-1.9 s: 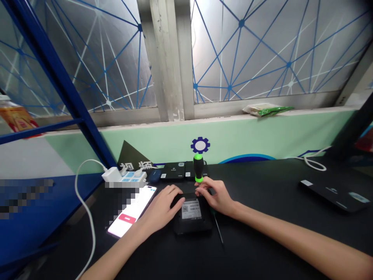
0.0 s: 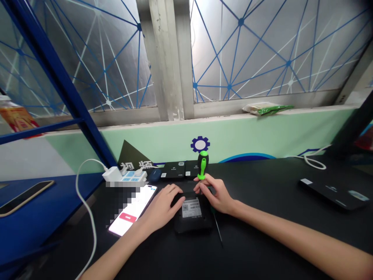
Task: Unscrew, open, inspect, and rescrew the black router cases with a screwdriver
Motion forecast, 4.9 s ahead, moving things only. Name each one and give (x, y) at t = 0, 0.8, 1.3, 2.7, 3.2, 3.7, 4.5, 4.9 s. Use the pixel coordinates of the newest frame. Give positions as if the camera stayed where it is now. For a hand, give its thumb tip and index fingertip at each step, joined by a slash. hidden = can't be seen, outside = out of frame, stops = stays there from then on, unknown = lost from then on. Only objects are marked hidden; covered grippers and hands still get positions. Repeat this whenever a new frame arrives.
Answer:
left hand: (185, 197)/(185, 197) (185, 197)/(185, 197) (184, 198)/(185, 196) (182, 202)/(171, 207) (175, 207)/(164, 216) (180, 196)/(177, 199) (181, 196)/(180, 200) (182, 196)/(180, 199)
right hand: (201, 186)/(197, 188) (198, 186)/(197, 185) (200, 187)/(196, 185) (201, 181)/(202, 179) (200, 181)/(201, 179) (201, 184)/(203, 183) (199, 188)/(200, 190) (197, 190)/(200, 191)

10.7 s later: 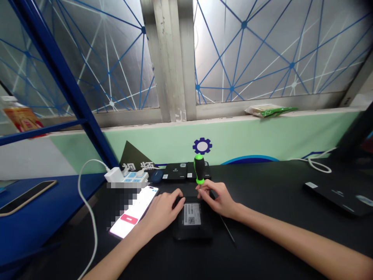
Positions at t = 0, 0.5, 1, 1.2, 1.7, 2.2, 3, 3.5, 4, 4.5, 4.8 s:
black router case: (192, 218) (192, 218) (192, 218) (192, 218) (192, 218) (192, 218) (192, 218) (191, 220) (188, 211) stops
left hand: (183, 198)/(182, 201) (184, 198)/(182, 201) (183, 198)/(182, 200) (183, 198)/(182, 200) (183, 197)/(182, 201) (183, 198)/(182, 201) (183, 198)/(181, 201) (181, 202)/(168, 209) (174, 204)/(164, 215) (183, 198)/(185, 194) (183, 198)/(185, 195)

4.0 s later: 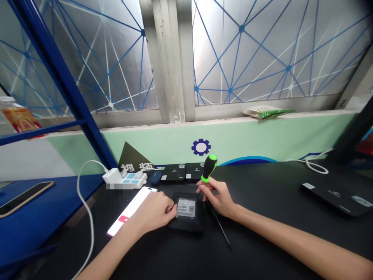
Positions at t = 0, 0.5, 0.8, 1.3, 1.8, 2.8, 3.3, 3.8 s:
lime green and black screwdriver: (205, 178) (205, 181) (206, 181) (202, 183) (200, 183) (202, 182) (196, 182) (196, 182)
left hand: (173, 205)/(163, 216) (181, 199)/(184, 194) stops
right hand: (201, 187)/(199, 187) (201, 190)/(199, 191) (201, 191)/(199, 193) (198, 194)/(196, 195) (197, 193)/(198, 196) (200, 190)/(194, 191) (196, 190)/(192, 191) (195, 191)/(192, 190)

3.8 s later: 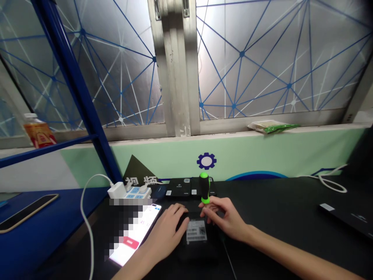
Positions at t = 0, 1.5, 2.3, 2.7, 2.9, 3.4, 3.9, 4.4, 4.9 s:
black router case: (197, 236) (197, 235) (197, 234) (197, 235) (198, 235) (201, 234) (205, 236) stops
lime green and black screwdriver: (205, 200) (205, 197) (217, 186) (227, 202) (230, 210) (232, 224) (235, 225) (242, 234) (243, 233)
dark green screwdriver: (223, 240) (223, 240) (223, 240) (223, 240) (223, 240) (223, 240) (223, 240) (243, 261) (236, 275)
left hand: (187, 218)/(191, 215) (188, 219)/(190, 214) (188, 218)/(191, 215) (188, 218)/(187, 213) (189, 218)/(186, 214) (191, 217)/(189, 216) (196, 233)/(192, 216) (196, 241)/(192, 215) (196, 240)/(192, 215)
right hand: (204, 210)/(201, 210) (205, 207)/(202, 209) (214, 194)/(210, 196) (226, 209)/(236, 214) (236, 218)/(244, 222) (238, 230)/(249, 235) (227, 222)/(217, 211) (233, 229)/(225, 221) (228, 222)/(221, 212)

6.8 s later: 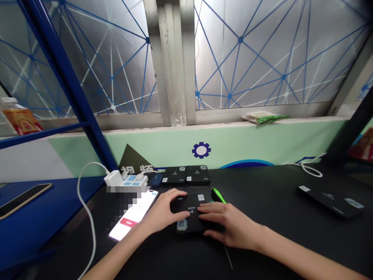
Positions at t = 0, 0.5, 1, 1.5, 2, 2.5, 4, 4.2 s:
black router case: (193, 213) (186, 215) (185, 222) (190, 211) (192, 210) (195, 197) (220, 175) (220, 175)
left hand: (189, 213)/(189, 196) (185, 212)/(181, 191) (186, 215)/(167, 209) (183, 202)/(165, 212) (171, 199)/(170, 209) (171, 200)/(171, 205) (185, 198)/(185, 192) (186, 195)/(185, 181)
right hand: (207, 238)/(197, 220) (211, 219)/(204, 218) (212, 214)/(208, 216) (213, 218)/(206, 214) (191, 239)/(188, 194) (193, 218)/(191, 185) (225, 186)/(212, 169) (225, 185)/(212, 169)

